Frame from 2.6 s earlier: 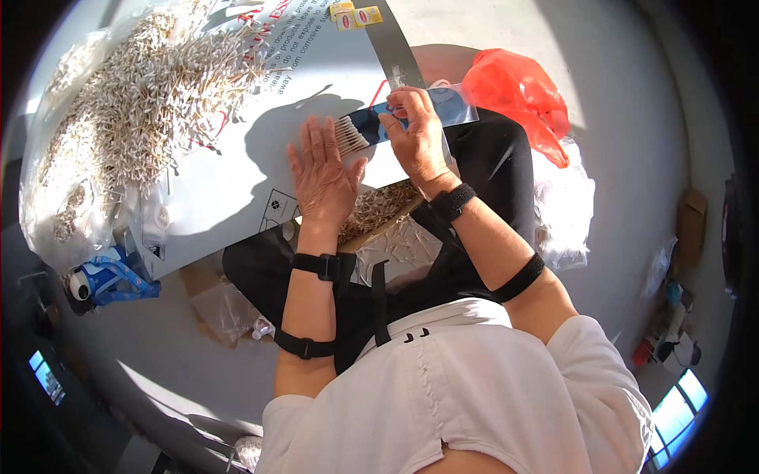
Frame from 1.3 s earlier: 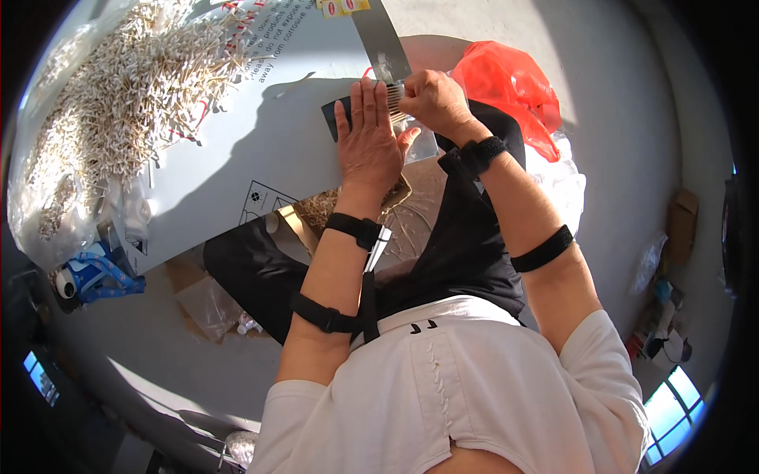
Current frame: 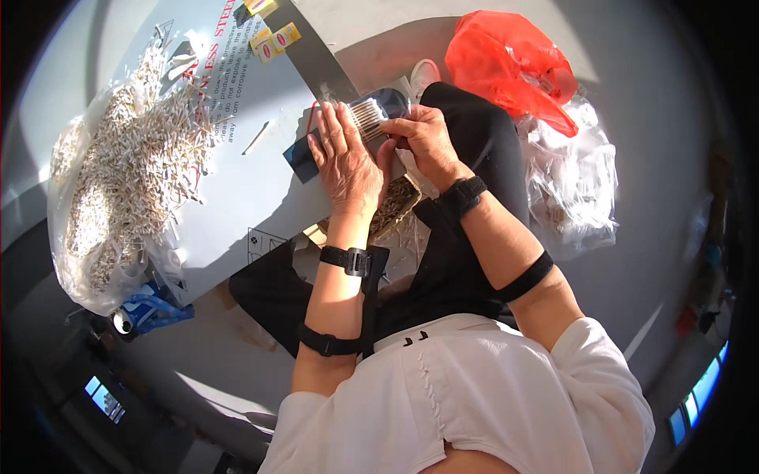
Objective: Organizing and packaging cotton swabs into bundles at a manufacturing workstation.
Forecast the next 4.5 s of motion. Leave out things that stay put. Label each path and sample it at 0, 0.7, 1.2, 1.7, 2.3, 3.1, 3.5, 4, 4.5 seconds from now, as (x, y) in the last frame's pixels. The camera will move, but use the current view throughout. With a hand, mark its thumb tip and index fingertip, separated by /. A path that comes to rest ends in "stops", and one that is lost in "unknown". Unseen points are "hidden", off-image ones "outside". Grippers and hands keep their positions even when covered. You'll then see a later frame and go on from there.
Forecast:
left hand: (391, 141)/(339, 103) (345, 158)/(339, 140) (363, 134)/(360, 128) (365, 133)/(365, 128) (365, 132)/(367, 127) (360, 139)/(355, 114) (321, 129)/(295, 107) (265, 66)/(255, 57) (278, 45)/(270, 44)
right hand: (382, 122)/(389, 125) (378, 125)/(385, 127) (385, 130)/(388, 131) (384, 129)/(382, 131) (383, 127)/(380, 131) (377, 121)/(382, 129) (373, 99)/(372, 105) (388, 103)/(394, 116) (379, 110)/(387, 120)

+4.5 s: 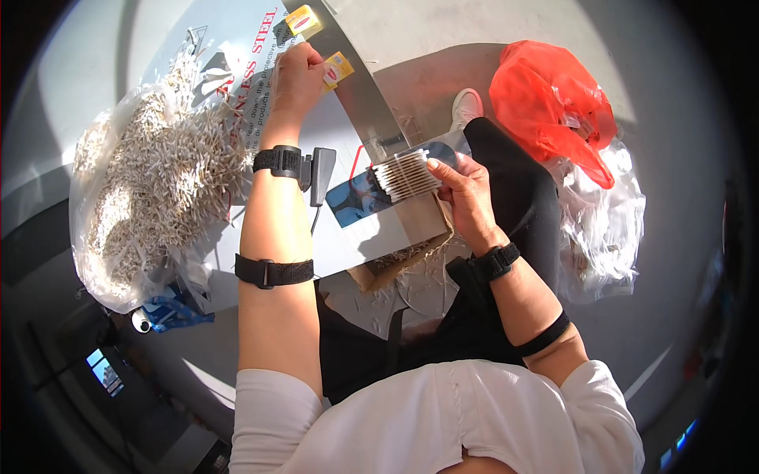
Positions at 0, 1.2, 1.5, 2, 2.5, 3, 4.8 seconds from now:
left hand: (325, 67)/(317, 65) (396, 165)/(387, 165) (417, 188)/(363, 149) (429, 194)/(373, 156) (436, 200)/(392, 156) (429, 208)/(390, 165) (424, 203)/(376, 165)
right hand: (429, 158)/(435, 167) (437, 142)/(429, 160) (444, 134)/(433, 154) (430, 142)/(422, 156) (431, 142)/(423, 154) (431, 142)/(424, 156) (426, 142)/(431, 159)

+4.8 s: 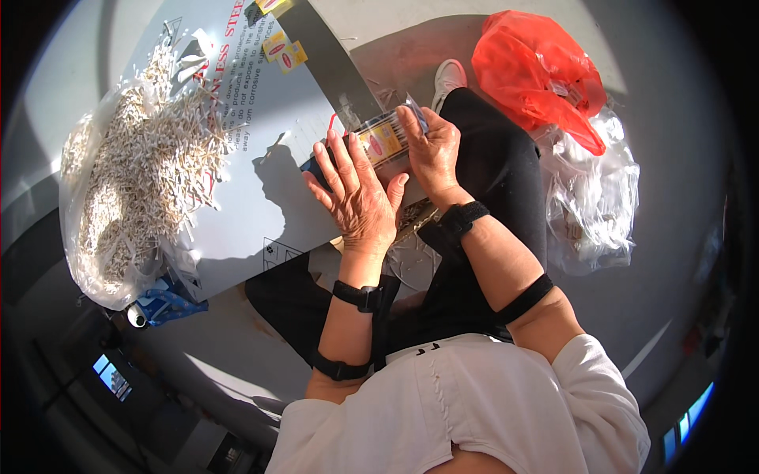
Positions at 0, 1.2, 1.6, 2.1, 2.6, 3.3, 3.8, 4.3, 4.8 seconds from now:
dark blue card strip: (364, 149) (363, 149) (344, 159) (337, 165) stops
bundle of cotton swabs: (382, 139) (379, 142) (367, 146) (362, 150) stops
left hand: (401, 172)/(347, 135) (397, 177)/(342, 146) (277, 157)/(270, 151) (236, 172)/(220, 174) (285, 168)/(275, 172) (284, 173)/(270, 174) (268, 221)/(257, 214) (283, 177)/(265, 176) (273, 163)/(266, 164)
right hand: (399, 109)/(406, 127) (399, 113)/(402, 122) (379, 150)/(380, 135) (322, 174)/(325, 168) (311, 160)/(325, 161) (272, 123)/(278, 119) (320, 116)/(332, 126) (321, 171)/(325, 178) (303, 139)/(307, 139)

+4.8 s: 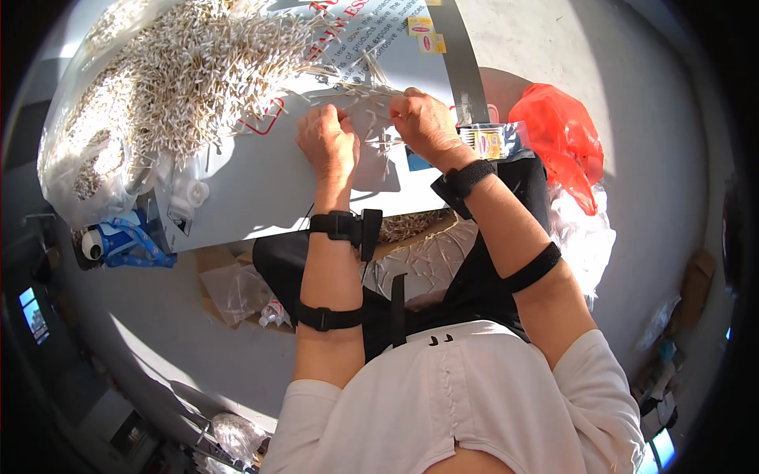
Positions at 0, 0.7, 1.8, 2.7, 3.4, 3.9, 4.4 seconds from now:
bundle of cotton swabs: (374, 124) (381, 133) (394, 132) (378, 131) (390, 144) (395, 143) (396, 147)
left hand: (347, 123)/(340, 121) (380, 152)/(368, 142) (412, 168)/(380, 121) (387, 147)/(349, 115) (402, 163)/(369, 121) (403, 154)/(374, 116) (391, 144)/(379, 121)
right hand: (396, 113)/(400, 115) (396, 122)/(403, 115) (414, 138)/(412, 123) (399, 152)/(398, 140) (395, 130)/(396, 124) (427, 100)/(429, 98) (440, 118)/(441, 116)

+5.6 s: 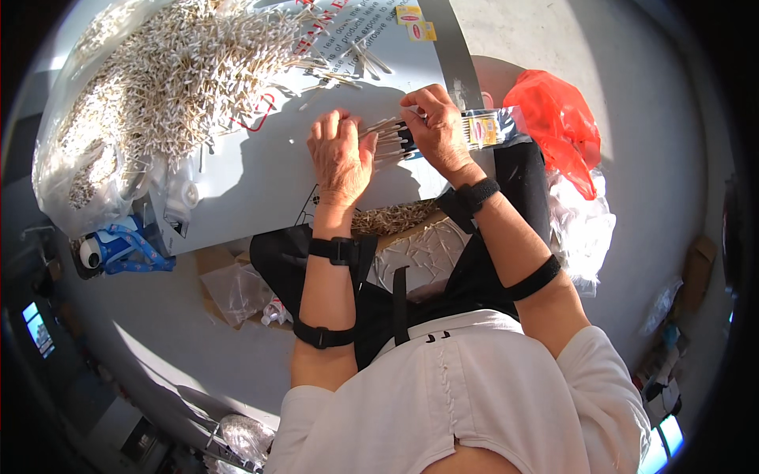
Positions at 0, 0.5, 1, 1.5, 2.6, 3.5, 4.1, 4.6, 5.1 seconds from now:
bundle of cotton swabs: (384, 140) (384, 132) (385, 132) (391, 131) (399, 131) (394, 134) (394, 131) (398, 137) (402, 137)
left hand: (370, 137)/(361, 123) (382, 128)/(349, 94) (372, 127)/(347, 91) (393, 140)/(375, 102) (417, 149)/(380, 104) (359, 83)/(360, 79) (370, 103)/(368, 85) (395, 154)/(383, 106) (423, 167)/(386, 116)
right hand: (402, 119)/(402, 114) (418, 112)/(415, 91) (409, 114)/(405, 97) (407, 139)/(406, 132) (429, 119)/(423, 99) (428, 109)/(418, 92) (408, 95)/(403, 79) (421, 104)/(409, 88) (431, 138)/(431, 135)

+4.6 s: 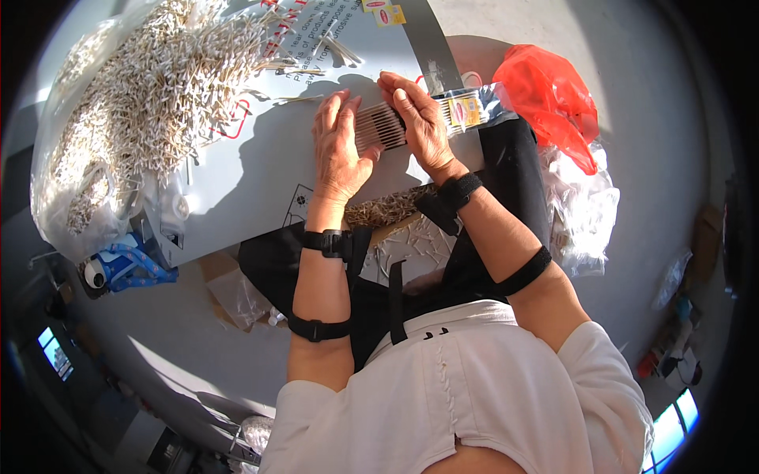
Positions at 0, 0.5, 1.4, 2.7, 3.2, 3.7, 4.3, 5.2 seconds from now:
dark blue card strip: (436, 118) (436, 118) (436, 118) (436, 118) (436, 118) (436, 118) (436, 118) (454, 110)
small clear plastic bag: (476, 108) (476, 108) (476, 108) (476, 108) (476, 108) (476, 108) (476, 108) (493, 105)
bundle of cotton swabs: (377, 127) (382, 127) (382, 127) (384, 128) (385, 129) (385, 128) (384, 127) (414, 113)
left hand: (377, 145)/(359, 98) (408, 155)/(363, 107) (414, 153)/(364, 105) unknown
right hand: (397, 91)/(383, 76) (411, 124)/(411, 121) (408, 137)/(406, 132) (398, 118)/(395, 114) (396, 109)/(393, 107) (387, 104)/(387, 101) (418, 115)/(402, 87) (443, 122)/(443, 83)

